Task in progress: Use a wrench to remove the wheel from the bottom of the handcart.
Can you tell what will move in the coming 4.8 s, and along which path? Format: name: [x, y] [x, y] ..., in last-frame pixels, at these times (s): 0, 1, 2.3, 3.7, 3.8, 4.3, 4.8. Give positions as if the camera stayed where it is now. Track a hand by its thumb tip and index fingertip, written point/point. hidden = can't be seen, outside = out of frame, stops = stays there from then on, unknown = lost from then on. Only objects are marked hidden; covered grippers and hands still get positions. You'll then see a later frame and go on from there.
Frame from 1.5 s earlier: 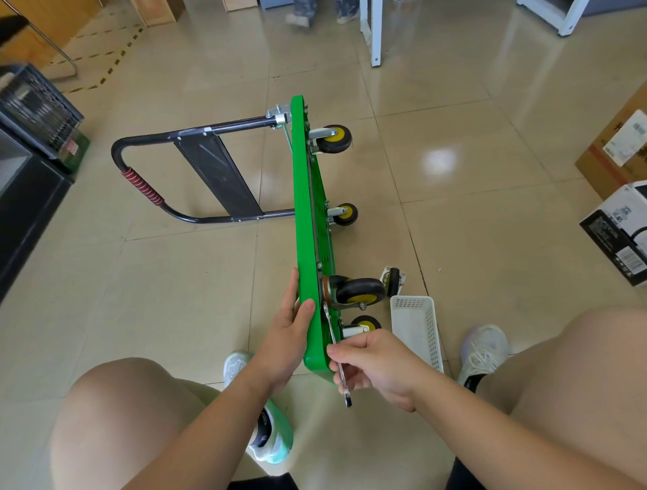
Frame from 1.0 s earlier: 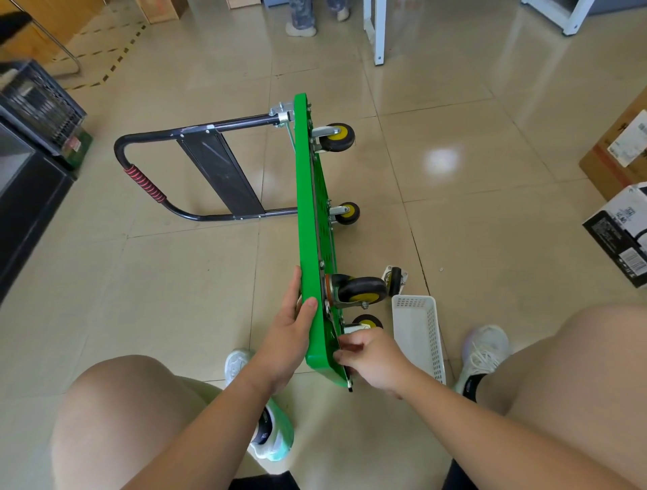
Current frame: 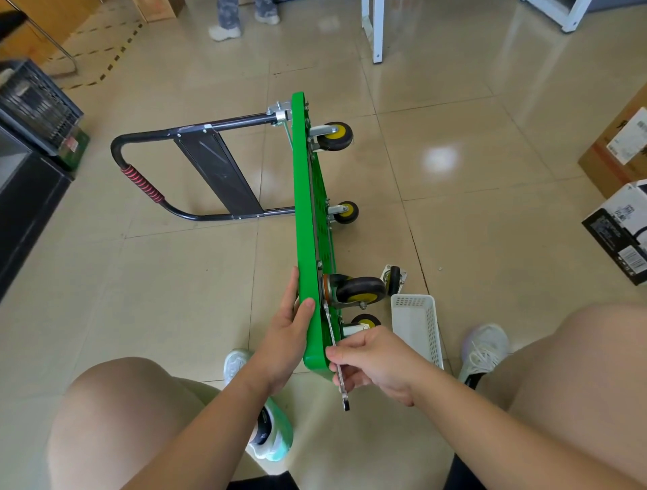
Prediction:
silver metal wrench: [337, 358] [340, 370] [341, 367] [339, 370] [338, 367] [335, 361] [339, 368]
right hand: [326, 355]/[325, 361] [329, 366]/[327, 374] [331, 362]/[328, 370] [326, 365]/[328, 377] [326, 362]/[328, 374] stops

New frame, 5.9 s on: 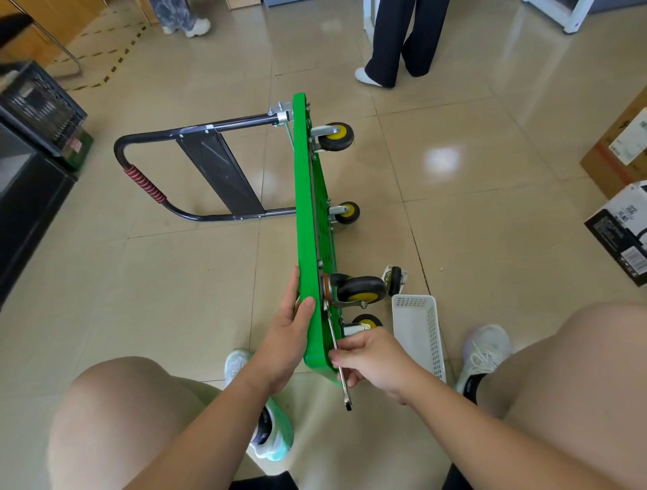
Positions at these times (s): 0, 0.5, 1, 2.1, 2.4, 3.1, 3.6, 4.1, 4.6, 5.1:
silver metal wrench: [337, 357] [337, 345] [347, 369] [335, 355] [334, 357] [335, 357] [336, 358] stops
right hand: [331, 355]/[325, 356] [330, 350]/[323, 341] [338, 365]/[338, 375] [325, 353]/[320, 355] [324, 357]/[319, 355] [328, 376]/[318, 362] [329, 375]/[324, 360] [331, 375]/[327, 356] [333, 375]/[326, 362] [339, 376]/[326, 359]

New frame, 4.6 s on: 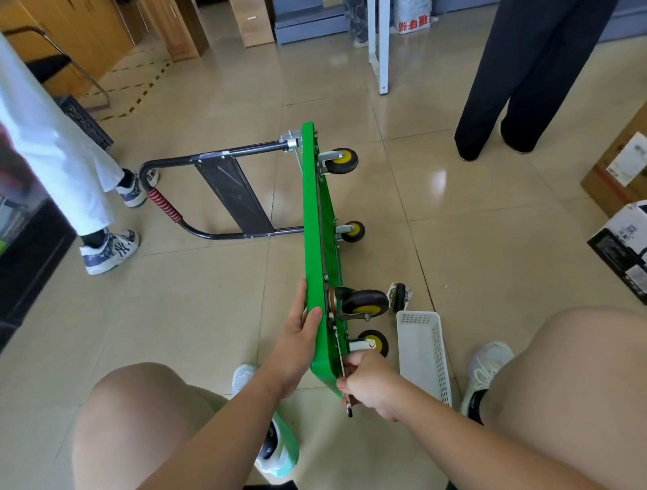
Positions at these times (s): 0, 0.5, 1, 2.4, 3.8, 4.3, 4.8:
silver metal wrench: [342, 370] [344, 371] [348, 371] [346, 352] [356, 375] [349, 369] [344, 371]
right hand: [337, 384]/[330, 370] [343, 385]/[331, 368] [345, 385]/[337, 369] [335, 353]/[334, 355] [352, 385]/[355, 388] [340, 372]/[343, 379] [339, 381]/[338, 380]

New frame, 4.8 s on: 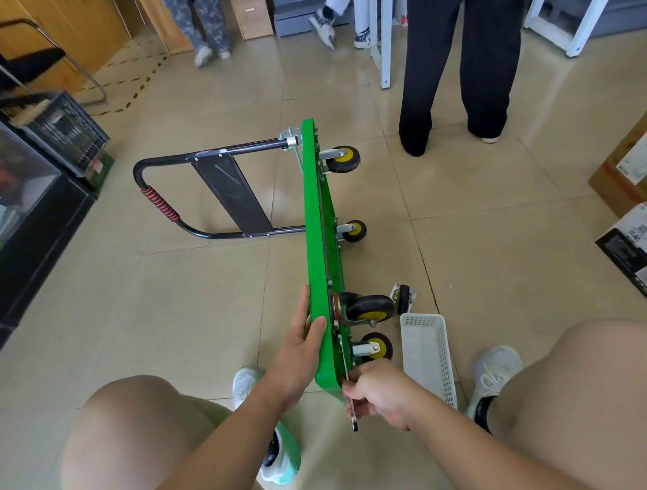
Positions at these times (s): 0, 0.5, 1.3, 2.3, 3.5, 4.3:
silver metal wrench: [347, 382] [358, 397] [352, 375] [340, 364] [353, 392] [354, 381]
right hand: [342, 393]/[341, 392] [349, 405]/[350, 409] [346, 377]/[346, 383] [334, 366]/[326, 365] [344, 397]/[347, 393] [350, 390]/[343, 382]

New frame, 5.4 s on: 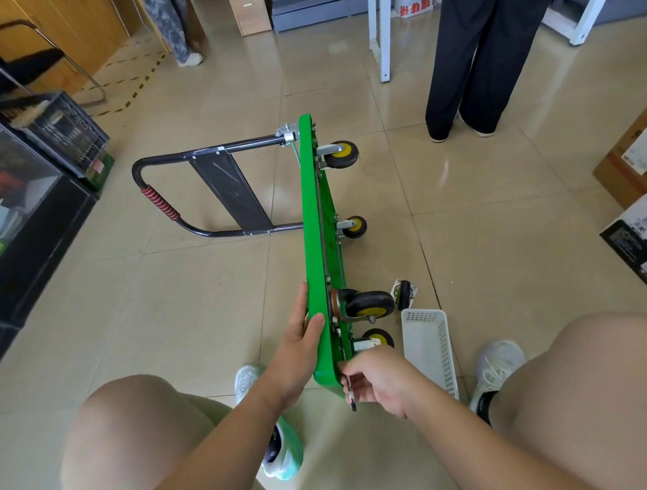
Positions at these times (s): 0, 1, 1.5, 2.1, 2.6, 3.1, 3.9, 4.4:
silver metal wrench: [346, 372] [350, 380] [351, 385] [354, 368] [363, 394] [349, 383] [346, 369] [352, 381]
right hand: [339, 373]/[340, 379] [341, 380]/[342, 388] [341, 384]/[336, 387] [353, 381]/[347, 367] [357, 391]/[351, 392] [339, 386]/[343, 398] [338, 366]/[337, 381] [344, 382]/[339, 380]

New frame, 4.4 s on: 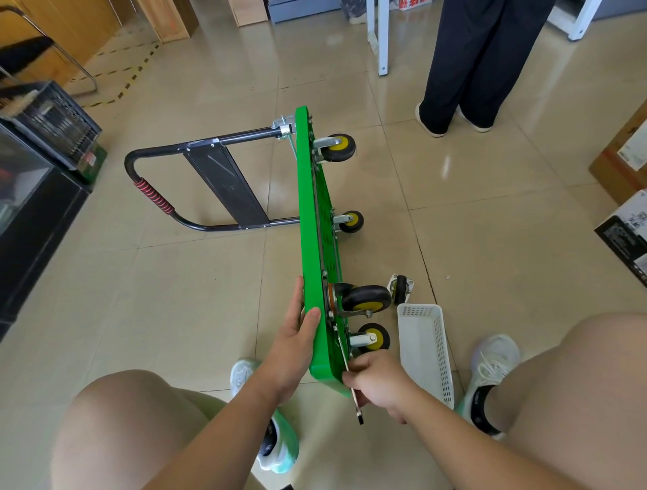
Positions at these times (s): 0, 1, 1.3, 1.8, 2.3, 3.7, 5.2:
silver metal wrench: [348, 375] [349, 378] [345, 376] [344, 363] [346, 373] [342, 371] [342, 356]
right hand: [340, 377]/[335, 374] [341, 379]/[341, 393] [336, 376]/[334, 386] [336, 360]/[336, 371] [340, 377]/[338, 375] [334, 372]/[337, 378] [335, 354]/[334, 368]

